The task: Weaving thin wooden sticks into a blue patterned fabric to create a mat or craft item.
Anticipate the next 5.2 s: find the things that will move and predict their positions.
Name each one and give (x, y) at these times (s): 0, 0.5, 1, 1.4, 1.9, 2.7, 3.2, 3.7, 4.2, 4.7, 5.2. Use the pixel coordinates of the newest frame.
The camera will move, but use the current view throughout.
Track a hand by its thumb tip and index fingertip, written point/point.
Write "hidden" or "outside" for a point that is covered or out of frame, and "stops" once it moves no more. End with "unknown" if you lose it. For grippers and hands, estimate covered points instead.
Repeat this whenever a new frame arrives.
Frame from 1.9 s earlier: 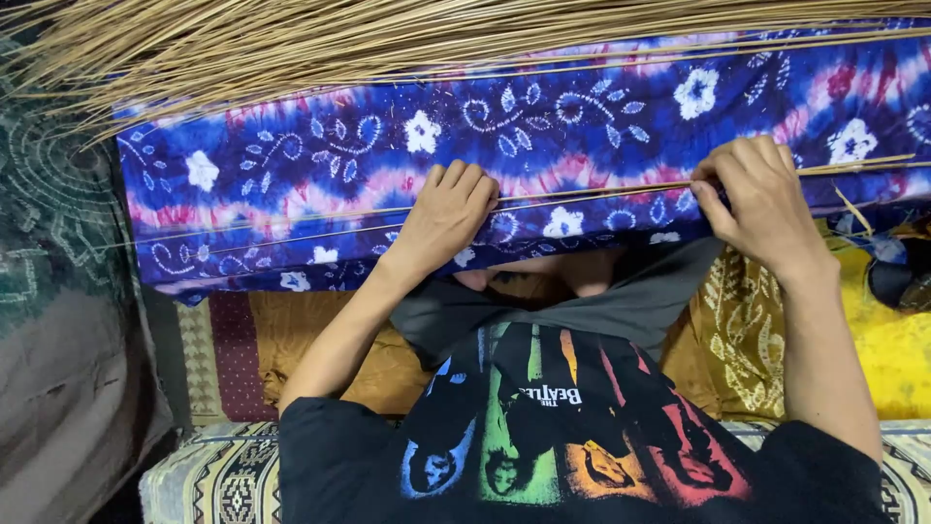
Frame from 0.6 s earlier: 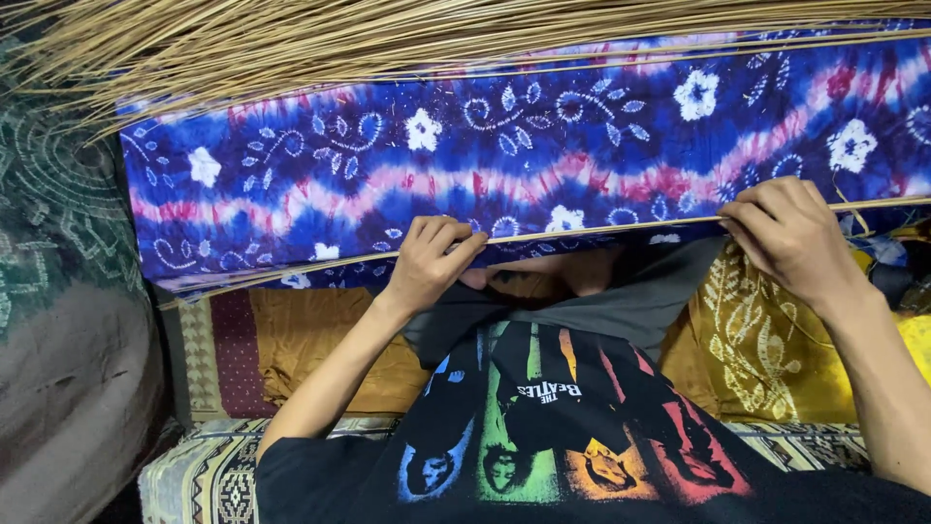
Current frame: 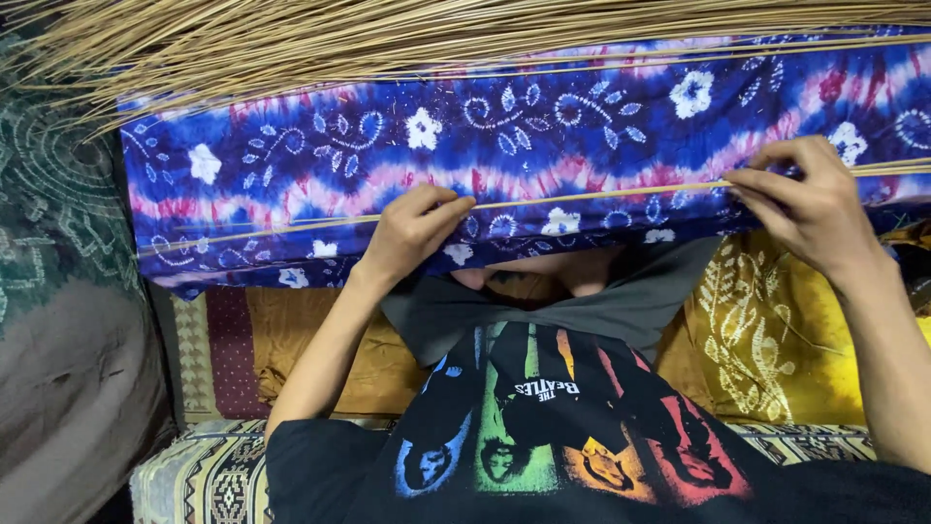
thin wooden stick: hidden hidden hidden hidden hidden hidden (493, 21) outside (346, 22) (301, 56) (308, 59)
left hand: (465, 210)/(467, 200) (467, 176)/(469, 166) (525, 72)/(524, 66) (519, 60)/(511, 67) (521, 73)/(511, 75) (445, 6)/outside (479, 16)/(495, 5) (336, 2)/(352, 3) (442, 6)/(447, 7) (482, 23)/(486, 17) (503, 40)/(502, 29)
right hand: (735, 198)/(734, 174) (708, 155)/(708, 142) (564, 6)/(570, 8) (565, 46)/(569, 36) (569, 63)/(567, 55) (605, 3)/outside (562, 17)/(549, 10) outside outside (566, 8)/outside (557, 34)/(545, 18)

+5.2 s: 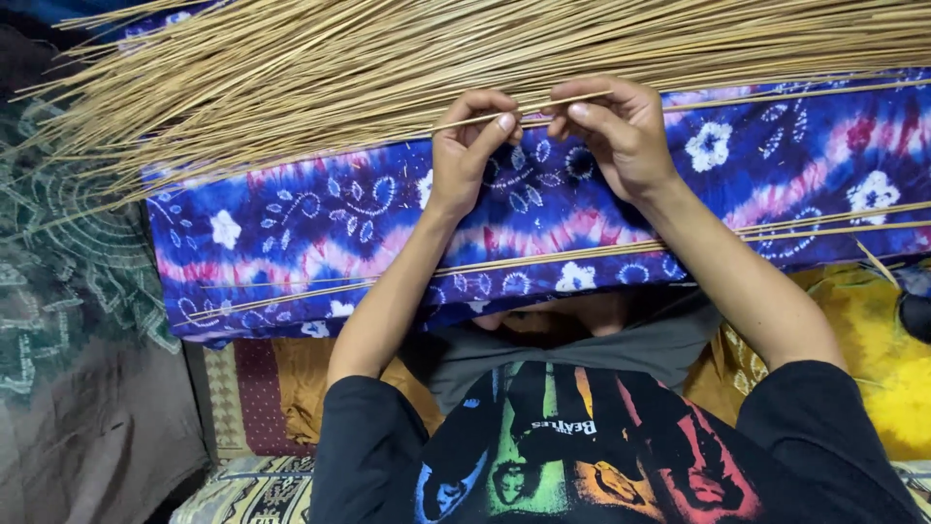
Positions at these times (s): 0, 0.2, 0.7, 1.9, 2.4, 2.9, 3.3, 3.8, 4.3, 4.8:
thin wooden stick: (320, 151) (319, 154) (317, 155) (321, 150) (322, 155) (300, 166) (287, 163) (277, 162) (277, 157) (284, 173)
left hand: (512, 117)/(510, 107) (515, 122)/(514, 111) (509, 119)/(510, 107) (506, 117)/(504, 107) (509, 118)/(507, 111) (509, 120)/(508, 113) (528, 129)/(530, 120) (506, 118)/(504, 112) (523, 128)/(525, 117) (520, 122)/(524, 108)
right hand: (566, 108)/(554, 93) (563, 111)/(558, 99) (565, 106)/(560, 97) (569, 100)/(563, 90) (560, 106)/(559, 94) (589, 90)/(584, 93) (570, 126)/(579, 122) (595, 88)/(591, 74) (602, 108)/(591, 101) (633, 61)/(622, 59)

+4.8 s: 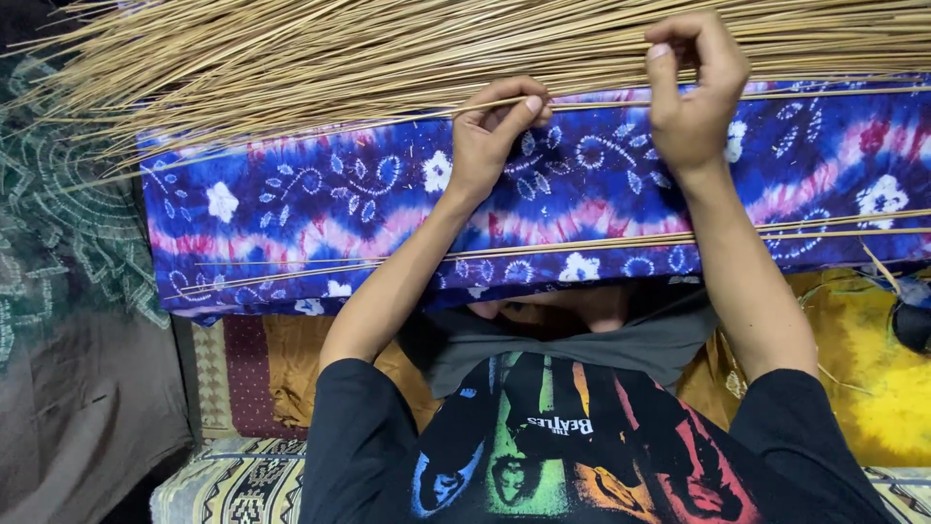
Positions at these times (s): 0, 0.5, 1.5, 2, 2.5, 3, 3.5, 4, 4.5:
thin wooden stick: (291, 143) (302, 139) (299, 140) (295, 137) (295, 125) (300, 156) (307, 173) (297, 173) (302, 181)
left hand: (538, 104)/(543, 89) (531, 99)/(536, 84) (533, 99)/(538, 86) (527, 94)/(532, 82) (533, 99)/(536, 84) (539, 102)/(544, 87) (549, 105)/(563, 86) stops
right hand: (659, 46)/(648, 44) (618, 71)/(619, 77) (615, 72)/(615, 82) (605, 65)/(604, 68) (593, 82)/(600, 78) (592, 82)/(592, 86) (609, 84)/(615, 94) (587, 107)/(596, 120) (604, 80)/(605, 86)

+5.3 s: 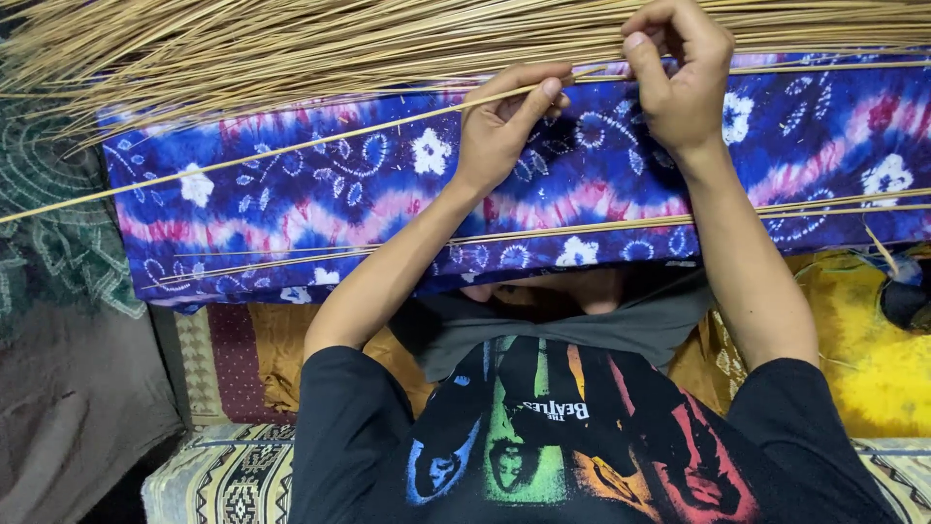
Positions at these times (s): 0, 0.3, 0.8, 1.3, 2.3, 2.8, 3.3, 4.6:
thin wooden stick: (284, 150) (281, 130) (287, 120) (335, 113) (342, 110) (328, 105) (329, 109) (337, 95)
left hand: (555, 89)/(568, 69) (545, 82)/(559, 63) (548, 85)/(562, 64) (525, 66)/(538, 48) (520, 65)/(530, 47) (533, 71)/(537, 56) (541, 77)/(542, 57) (532, 74)/(527, 69)
right hand: (637, 35)/(629, 40) (612, 59)/(605, 59) (616, 57)/(605, 61) (689, 1)/(690, 9) (647, 25)/(628, 26) (607, 57)/(589, 54) (609, 52)/(591, 50) (599, 63)/(582, 60)

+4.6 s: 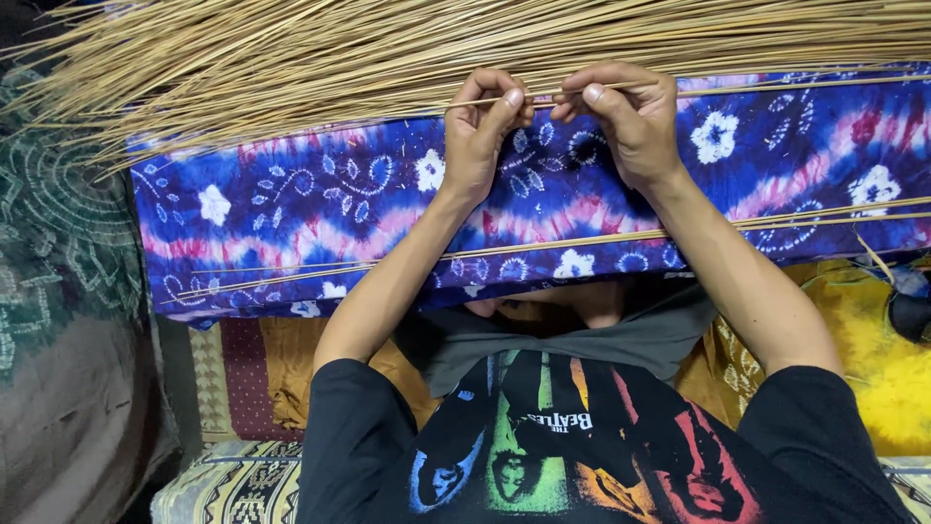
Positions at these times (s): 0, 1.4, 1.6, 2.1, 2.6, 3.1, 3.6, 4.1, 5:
thin wooden stick: (342, 119) (349, 122) (354, 125) (354, 118) (369, 122) (369, 121) (369, 124) (372, 122) (394, 112)
right hand: (583, 86)/(568, 84) (586, 83)/(583, 75) (612, 68)/(611, 64) (584, 86)/(582, 80) (577, 91)/(576, 82) (587, 83)/(586, 73) (599, 76)/(597, 68) stops

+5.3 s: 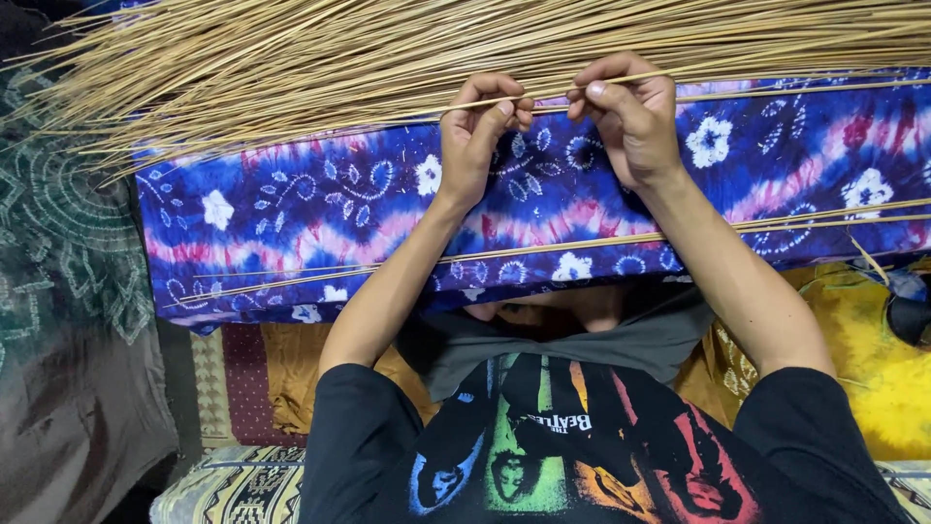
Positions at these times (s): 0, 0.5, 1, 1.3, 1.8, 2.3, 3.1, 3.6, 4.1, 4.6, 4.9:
thin wooden stick: (400, 115) (408, 106) (408, 107) (417, 112) (425, 112) (424, 113) (423, 113) (432, 120) (429, 107) (438, 105) (437, 105)
left hand: (510, 103)/(517, 93) (506, 99)/(513, 90) (493, 102)/(521, 89) (496, 104)/(520, 95) (519, 105)/(524, 97) (509, 101)/(517, 89) (511, 103)/(511, 90) (507, 105)/(502, 102) (457, 77)/(462, 84) (499, 92)/(508, 91) (487, 92)/(498, 90)
right hand: (587, 87)/(582, 80) (581, 90)/(574, 84) (581, 89)/(575, 87) (580, 90)/(573, 89) (572, 97)/(567, 93) (596, 79)/(589, 76) (592, 79)/(586, 77) (578, 88)/(573, 84) (599, 73)/(593, 71) (583, 85)/(581, 80) (597, 79)/(596, 75)

